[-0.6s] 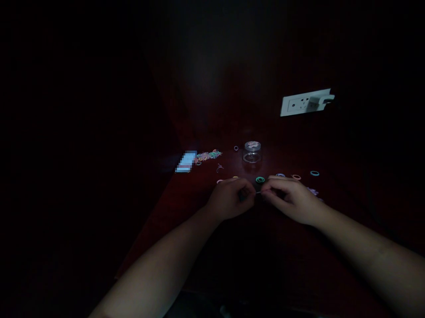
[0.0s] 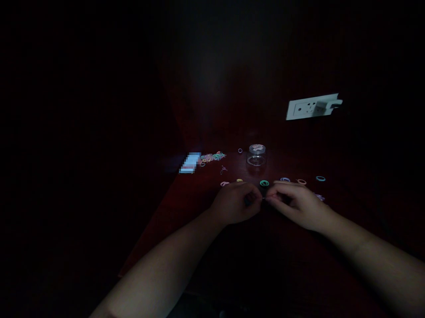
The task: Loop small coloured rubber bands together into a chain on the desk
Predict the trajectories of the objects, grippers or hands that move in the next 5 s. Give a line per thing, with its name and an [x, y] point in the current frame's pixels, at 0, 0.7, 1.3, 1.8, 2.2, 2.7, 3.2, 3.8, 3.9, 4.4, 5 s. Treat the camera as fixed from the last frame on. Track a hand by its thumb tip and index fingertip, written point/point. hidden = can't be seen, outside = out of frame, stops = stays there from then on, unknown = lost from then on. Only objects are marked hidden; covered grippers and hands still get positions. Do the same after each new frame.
small pale purple rubber band: [264, 199] [262, 196] [264, 196] [264, 195] [264, 196] [263, 195] [264, 195] [265, 193] [273, 183] [262, 194] [281, 181]
left hand: [258, 202]/[260, 200] [258, 201]/[257, 198] [260, 198]/[259, 198] [258, 198]/[258, 199] [257, 198]/[257, 199] [256, 199]/[257, 199] [257, 198]/[257, 197] [257, 198]/[259, 194] [256, 198]/[258, 193] [261, 199]/[258, 194] [245, 187]/[244, 190]
right hand: [268, 199]/[271, 205] [269, 197]/[271, 202] [270, 197]/[272, 202] [270, 196]/[272, 202] [271, 196]/[273, 201] [271, 196]/[273, 201] [271, 195]/[273, 200] [274, 192]/[275, 196] [280, 185]/[280, 189] [269, 195]/[270, 200] [287, 185]/[289, 189]

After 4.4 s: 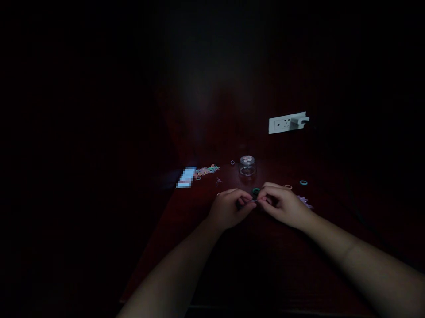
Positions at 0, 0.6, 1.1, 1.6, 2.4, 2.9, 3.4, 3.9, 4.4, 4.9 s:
small pale purple rubber band: [254, 201] [269, 187] [282, 181] [296, 193] [299, 196] hidden hidden hidden hidden hidden
small dark teal rubber band: hidden hidden hidden hidden hidden hidden hidden hidden [231, 185] [257, 199]
left hand: [254, 205]/[251, 201] [239, 196]/[238, 198] [217, 184]/[218, 186] [209, 189]/[217, 185] [209, 190]/[216, 183] [209, 190]/[215, 183] [210, 189]/[215, 183] [211, 190]/[216, 184] [227, 186]/[229, 184] [253, 200]/[254, 199]
right hand: [260, 201]/[261, 205] [274, 191]/[277, 193] [286, 181]/[288, 185] [299, 192]/[303, 196] [302, 198]/[305, 199] [302, 200]/[305, 200] [302, 199]/[304, 199] [295, 185]/[295, 187] [277, 185]/[278, 188] [259, 202]/[261, 204]

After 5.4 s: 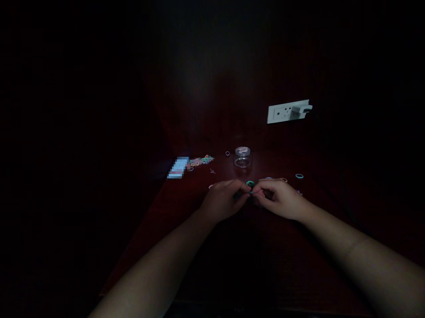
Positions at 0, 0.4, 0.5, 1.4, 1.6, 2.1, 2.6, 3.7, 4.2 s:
left hand: [247, 196]/[248, 192] [246, 195]/[248, 191] [249, 198]/[252, 189] [248, 197]/[249, 196] [247, 197]/[248, 196] [247, 197]/[247, 197] [249, 200]/[249, 198] [242, 201]/[243, 201] [241, 202]/[243, 202]

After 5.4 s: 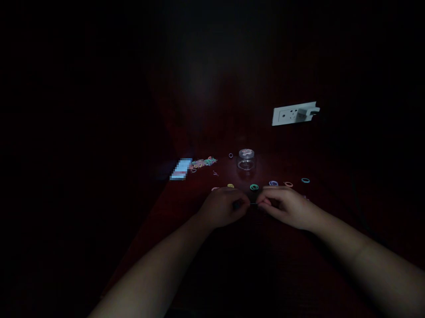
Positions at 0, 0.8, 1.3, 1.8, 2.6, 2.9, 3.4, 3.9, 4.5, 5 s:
small dark teal rubber band: [254, 204] [254, 204] [254, 205] [254, 206] [255, 206] [255, 207] [235, 197] hidden hidden hidden
left hand: [246, 205]/[248, 205] [249, 208]/[251, 202] [248, 206]/[249, 205] [247, 206]/[249, 204] [249, 208]/[251, 207] [248, 210]/[250, 210] [230, 198]/[231, 200] [234, 203]/[235, 204] [207, 177]/[212, 173] [208, 180]/[216, 176]
right hand: [260, 205]/[259, 207] [260, 205]/[260, 208] [260, 205]/[259, 208] [260, 207]/[259, 207] [260, 205]/[262, 209] [260, 205]/[262, 210] [266, 203]/[270, 207] [265, 198]/[271, 203] [266, 197]/[272, 202] [268, 192]/[272, 198]

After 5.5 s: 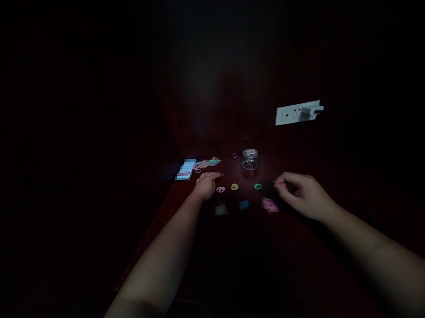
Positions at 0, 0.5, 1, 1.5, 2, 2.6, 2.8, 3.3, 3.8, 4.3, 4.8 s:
small pale purple rubber band: [221, 175] [233, 171] [265, 188] [265, 190] [263, 194] [262, 196] [262, 195] [263, 196] [263, 197] stops
left hand: [213, 181]/[222, 176] [224, 179]/[232, 173] [250, 198]/[266, 194] [252, 197]/[261, 196] [257, 198]/[259, 194] [258, 200]/[259, 198] [257, 200]/[258, 199] [258, 201]/[259, 199] [257, 201]/[258, 199] [258, 202]/[259, 201] [260, 203]/[260, 202]
right hand: [276, 188]/[280, 193] [277, 185]/[278, 190] [268, 195]/[267, 193] [271, 193]/[271, 197] [268, 196]/[269, 200] [266, 199]/[266, 203] [267, 198]/[267, 203] [266, 199]/[267, 202] [267, 200]/[269, 205] stops

